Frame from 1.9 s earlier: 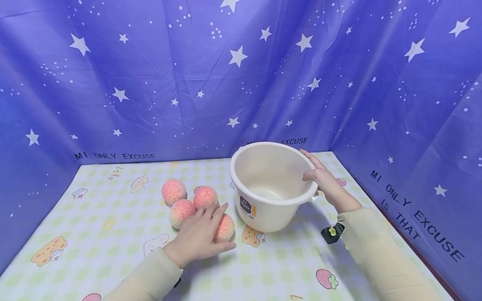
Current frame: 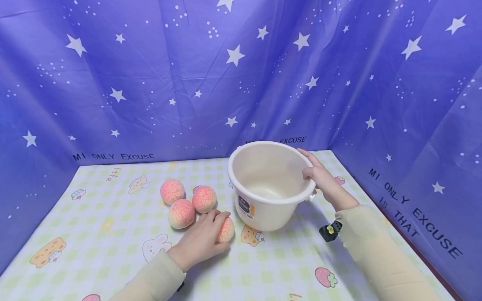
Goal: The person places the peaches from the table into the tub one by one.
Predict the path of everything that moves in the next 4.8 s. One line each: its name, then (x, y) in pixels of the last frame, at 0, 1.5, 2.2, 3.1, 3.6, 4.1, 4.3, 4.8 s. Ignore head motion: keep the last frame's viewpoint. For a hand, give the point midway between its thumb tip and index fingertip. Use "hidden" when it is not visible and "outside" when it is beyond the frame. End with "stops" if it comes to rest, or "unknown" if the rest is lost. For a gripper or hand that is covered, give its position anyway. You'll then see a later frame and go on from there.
pink and yellow peach: (221, 229) (219, 212) (219, 200) (224, 182) (227, 173) (233, 166) (235, 162) (239, 155)
left hand: (234, 230) (231, 211) (231, 197) (236, 179) (240, 170) (245, 162) (247, 158) (252, 152)

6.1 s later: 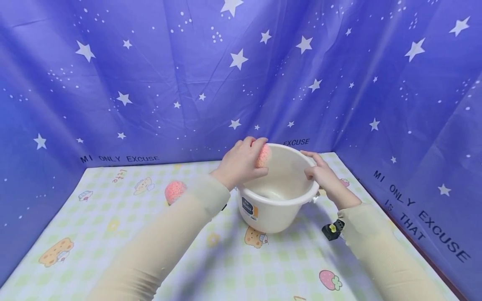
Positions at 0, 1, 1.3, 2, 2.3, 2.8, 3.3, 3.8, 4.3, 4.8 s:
pink and yellow peach: (261, 156) (276, 162) (276, 165) (277, 168) (277, 177) (276, 193) stops
left hand: (273, 154) (288, 161) (288, 164) (290, 165) (290, 167) (289, 164) (283, 165) (272, 165) (253, 165) (242, 164)

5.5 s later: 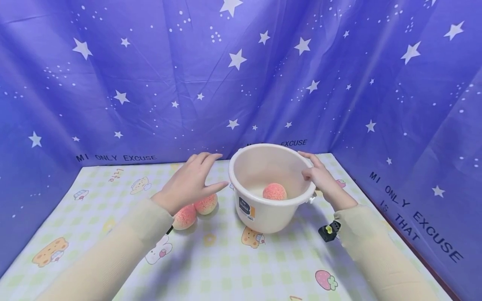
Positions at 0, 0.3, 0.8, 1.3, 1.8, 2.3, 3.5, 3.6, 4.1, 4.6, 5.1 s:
left hand: (230, 170) (227, 173) (227, 178) (224, 182) (222, 184) (222, 186) (223, 189) (223, 190) (222, 191) (220, 196) (221, 197)

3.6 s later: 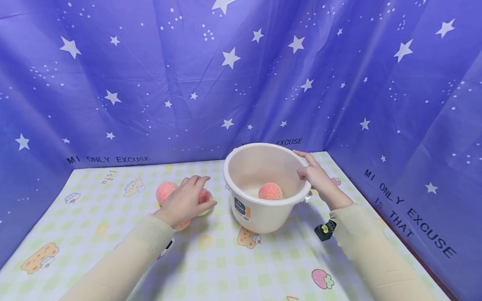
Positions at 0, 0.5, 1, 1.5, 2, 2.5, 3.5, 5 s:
pink and yellow peach: (201, 201) (201, 201) (202, 200) (202, 200) (203, 201) (202, 200) (201, 194) (200, 188)

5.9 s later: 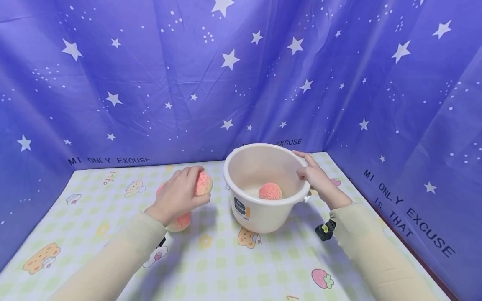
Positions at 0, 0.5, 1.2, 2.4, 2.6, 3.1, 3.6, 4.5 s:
pink and yellow peach: (200, 184) (199, 183) (199, 179) (202, 175) (204, 174) (208, 170) (212, 166) (217, 163)
left hand: (211, 182) (210, 181) (209, 177) (214, 174) (215, 172) (220, 169) (225, 165) (230, 160)

